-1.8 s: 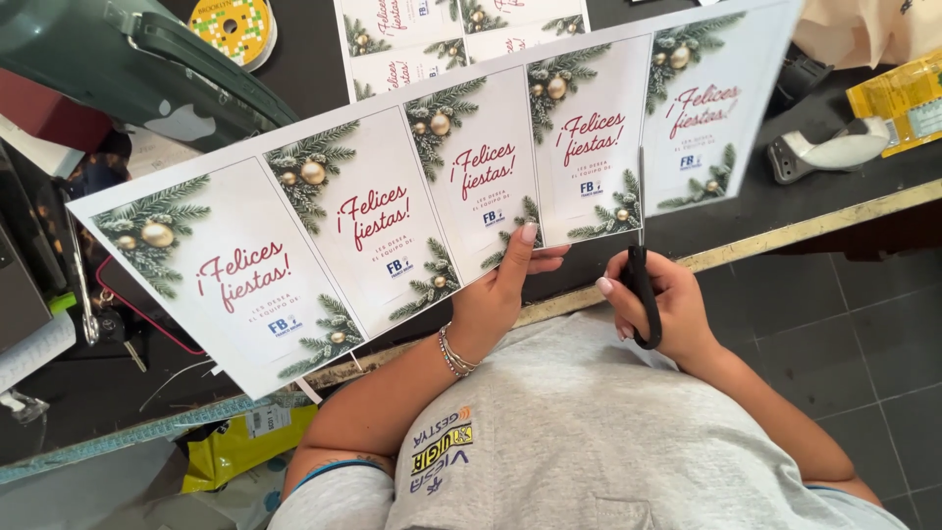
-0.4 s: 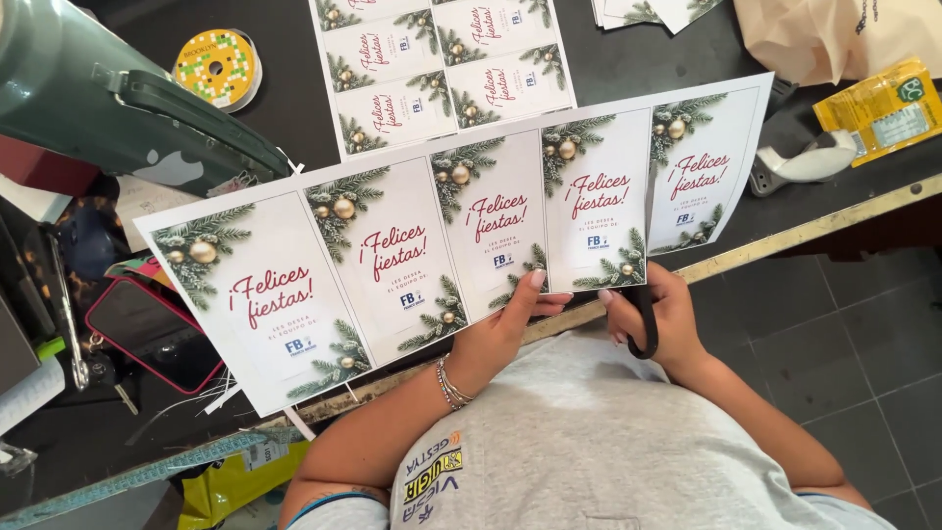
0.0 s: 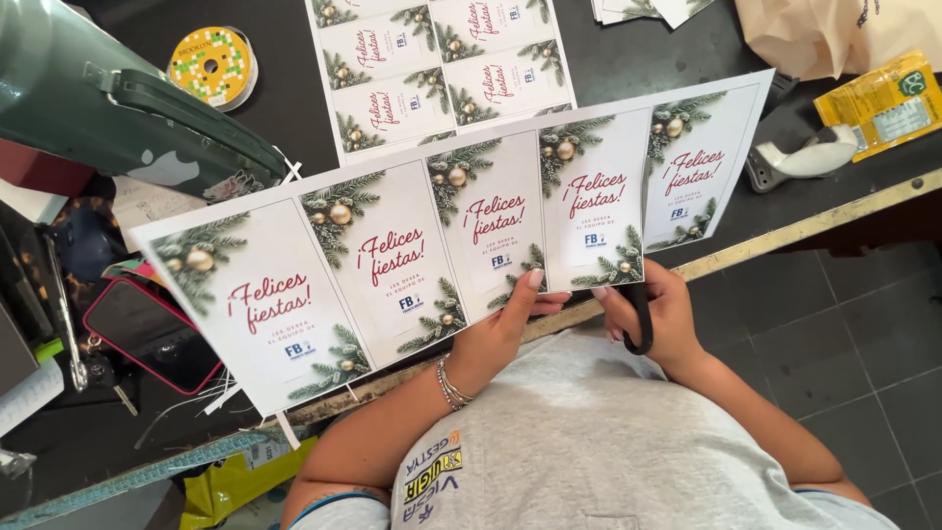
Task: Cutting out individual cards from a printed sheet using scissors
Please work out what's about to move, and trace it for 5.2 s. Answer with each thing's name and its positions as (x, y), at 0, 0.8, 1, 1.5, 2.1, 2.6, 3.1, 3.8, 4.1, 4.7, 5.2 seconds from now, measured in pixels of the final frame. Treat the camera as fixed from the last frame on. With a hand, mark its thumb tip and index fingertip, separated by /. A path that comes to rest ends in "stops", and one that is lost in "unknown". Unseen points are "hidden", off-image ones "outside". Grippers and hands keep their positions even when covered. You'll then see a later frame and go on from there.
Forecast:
black-handled scissors: (637, 297) (622, 278) (623, 277) (629, 283) (622, 285) (603, 258) (593, 254) (651, 221) (596, 301) (578, 281) (582, 276)
strip of printed holiday cards: (462, 237) (445, 247) (447, 243) (453, 255) (452, 257) (414, 270) (412, 265) (437, 229) (380, 205) (435, 204) (438, 204)
left hand: (538, 280)/(560, 293) (519, 290)/(539, 302) (519, 291)/(539, 306) (529, 299)/(549, 317) (528, 298)/(546, 315) (516, 301)/(535, 316) (508, 293)/(529, 309) (472, 277)/(481, 268) (472, 260)/(477, 252) (503, 269)/(504, 265) (510, 254)/(518, 258)
right hand: (599, 289)/(609, 296) (585, 290)/(586, 268) (590, 288)/(590, 246) (586, 279)/(591, 252) (584, 279)/(589, 256) (572, 267)/(574, 250) (562, 263)/(562, 247) (607, 256)/(623, 235) (579, 364)/(583, 316) (566, 351)/(562, 303) (574, 341)/(569, 296)

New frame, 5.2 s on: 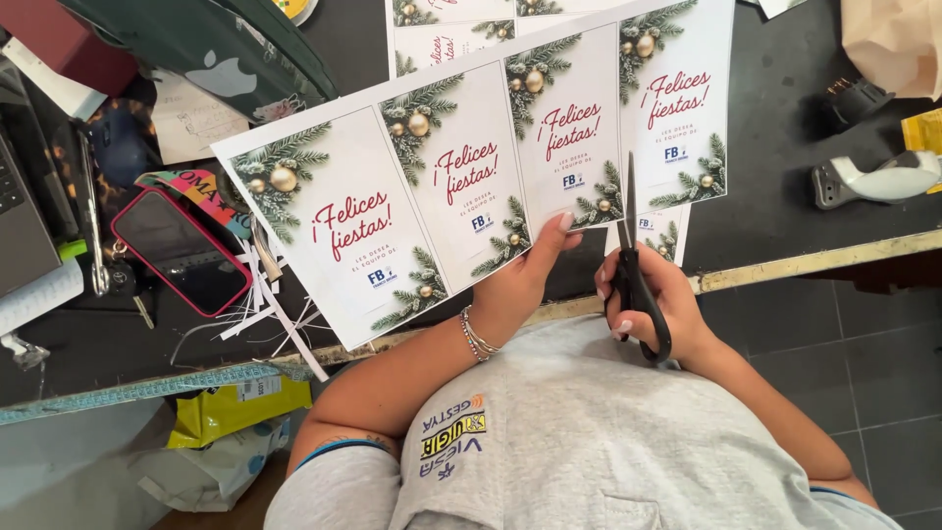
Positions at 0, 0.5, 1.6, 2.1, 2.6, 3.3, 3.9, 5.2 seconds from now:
black-handled scissors: (629, 262) (631, 263) (631, 263) (646, 264) (638, 267) (652, 278) (651, 286) (639, 278)
strip of printed holiday cards: (497, 162) (495, 163) (497, 170) (528, 181) (523, 177) (534, 205) (539, 198) (534, 196)
left hand: (564, 226)/(569, 232) (566, 229)/(570, 239) (574, 229)/(575, 241) (587, 244)/(591, 254) (588, 243)/(590, 251) (605, 254)/(605, 252) (601, 249)/(607, 248) (608, 263)/(608, 270)
right hand: (611, 325)/(609, 281) (598, 308)/(608, 285) (600, 294)/(607, 289) (611, 286)/(618, 280) (609, 296)/(612, 279) (604, 285)/(613, 281) stops

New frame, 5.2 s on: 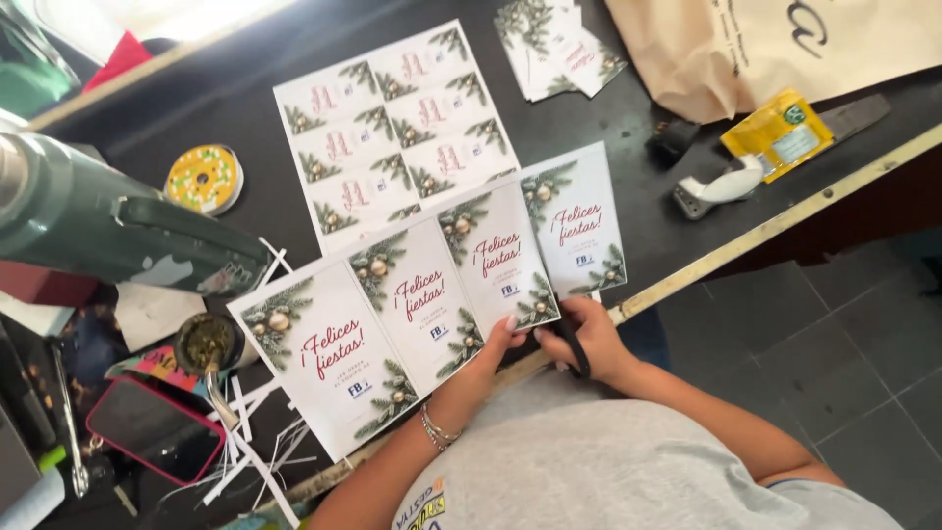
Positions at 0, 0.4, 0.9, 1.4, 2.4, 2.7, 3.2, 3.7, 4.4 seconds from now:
black-handled scissors: (565, 327) (566, 322) (581, 319) (581, 318) (581, 318) (569, 290) (547, 286) (555, 337) (553, 244)
strip of printed holiday cards: (449, 287) (453, 288) (470, 296) (471, 296) (481, 293) (444, 314) (431, 302) (387, 309) (427, 301)
single holiday card: hidden hidden hidden hidden hidden (593, 244) (570, 246) (565, 224) (565, 224)
left hand: (527, 324)/(533, 329) (526, 318)/(531, 324) (522, 322)/(537, 319) (527, 325)/(544, 323) (539, 337)/(547, 337) (535, 339)/(546, 342) (517, 328)/(522, 329) (482, 322)/(484, 322) (515, 321)/(514, 311)
right hand: (535, 336)/(546, 330) (540, 335)/(549, 332) (552, 338)/(556, 329) (553, 336)/(558, 329) (544, 326)/(554, 332) (534, 313)/(543, 321) (513, 299)/(525, 312) (548, 371)/(548, 362) (525, 278)/(542, 264)

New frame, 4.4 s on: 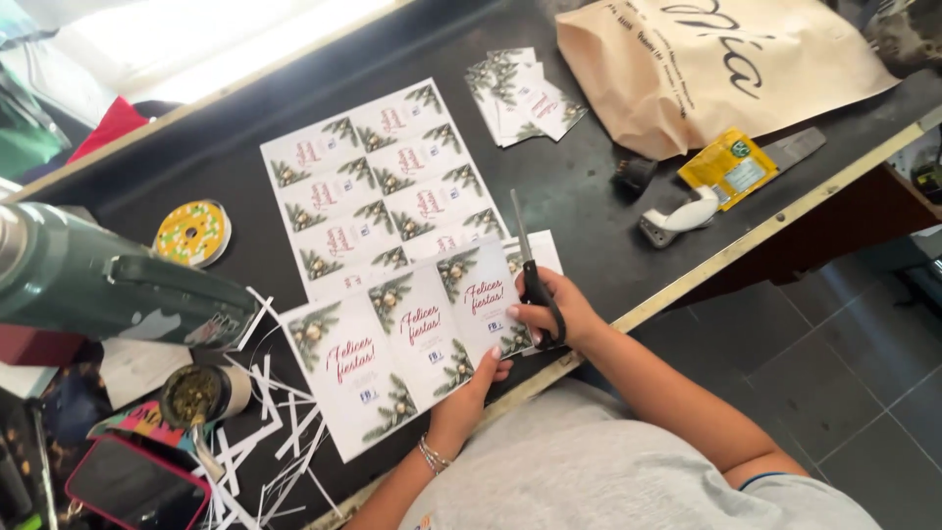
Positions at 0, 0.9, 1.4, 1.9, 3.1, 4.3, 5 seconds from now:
left hand: (500, 352)/(499, 343) (499, 355)/(512, 372) (498, 353)/(510, 369) (498, 352)/(511, 373) (500, 350)/(510, 370) (498, 350)/(504, 363) (496, 352)/(500, 354)

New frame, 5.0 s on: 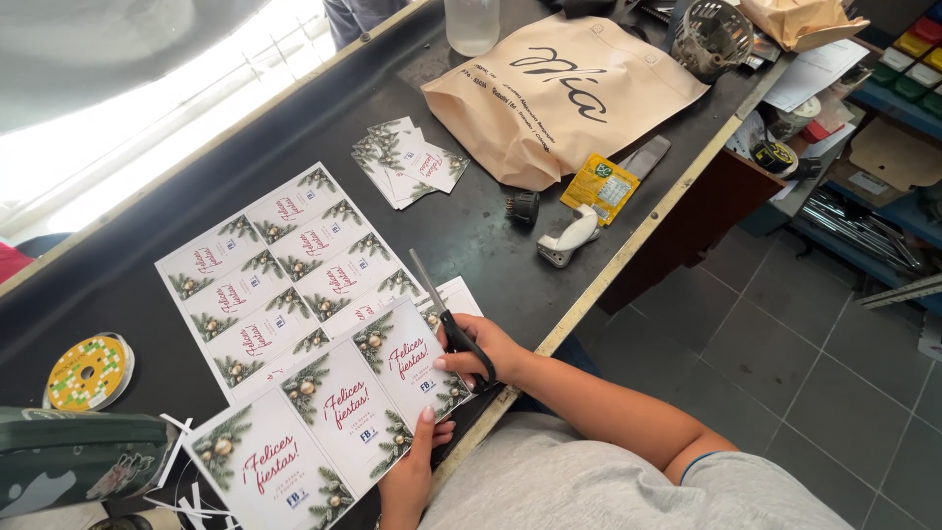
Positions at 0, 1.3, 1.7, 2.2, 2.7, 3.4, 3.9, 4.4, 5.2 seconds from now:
black-handled scissors: (450, 325) (467, 420) (435, 404) (434, 396) (440, 389) (444, 386) (451, 389) (468, 393) (475, 389)
strip of printed holiday cards: (337, 417) (287, 366) (326, 357) (329, 358) (329, 356) (340, 363) (358, 356) (373, 364) (381, 368)
left hand: (430, 412)/(438, 412) (357, 403)/(354, 393) (378, 389)/(379, 383) (377, 380)/(389, 389) (375, 376)/(385, 388) (379, 376)/(393, 389) (405, 381)/(422, 394) (426, 388)/(444, 414) (440, 390)/(457, 423)
right hand: (434, 363)/(447, 347) (469, 469)/(468, 437) (435, 458)/(433, 430) (427, 436)/(430, 425) (440, 426)/(440, 420) (438, 418)/(439, 415) (442, 418)/(444, 416) (448, 412)/(450, 407) (444, 406)/(452, 400)

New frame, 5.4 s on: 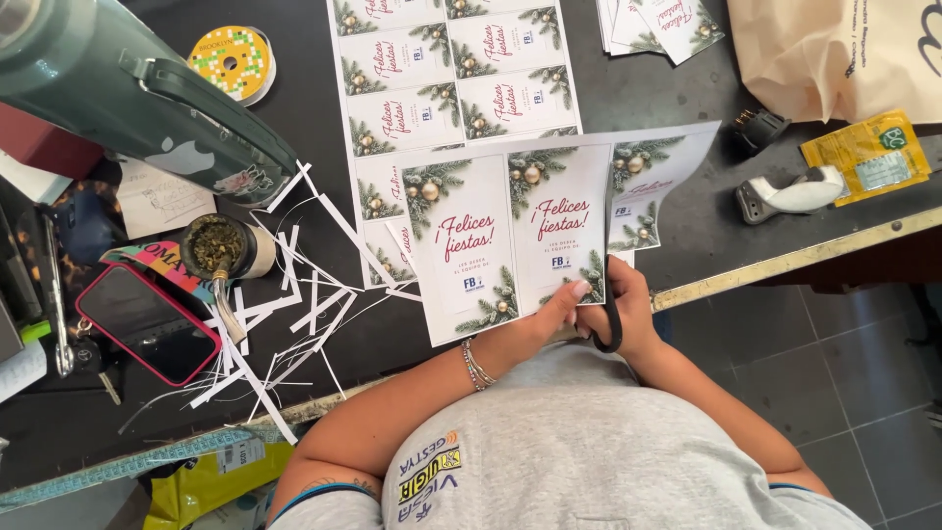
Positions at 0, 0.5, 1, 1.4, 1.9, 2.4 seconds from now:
black-handled scissors: (609, 291) (606, 292) (612, 282) (600, 260) (566, 249) (594, 171)
strip of printed holiday cards: (545, 227) (540, 230) (534, 237) (507, 243) (471, 243) (443, 250)
single holiday card: hidden hidden hidden (623, 178) (592, 128) (594, 125)
left hand: (589, 275)/(580, 328) (582, 274)/(596, 290) (589, 282)/(581, 320) (585, 286)/(569, 328) (541, 275)/(543, 315) (512, 280)/(514, 316)
right hand: (568, 287)/(576, 288) (567, 284)/(576, 290) (564, 288)/(580, 279) (557, 277)/(578, 262) (544, 281)/(556, 276) (589, 195)/(602, 165)

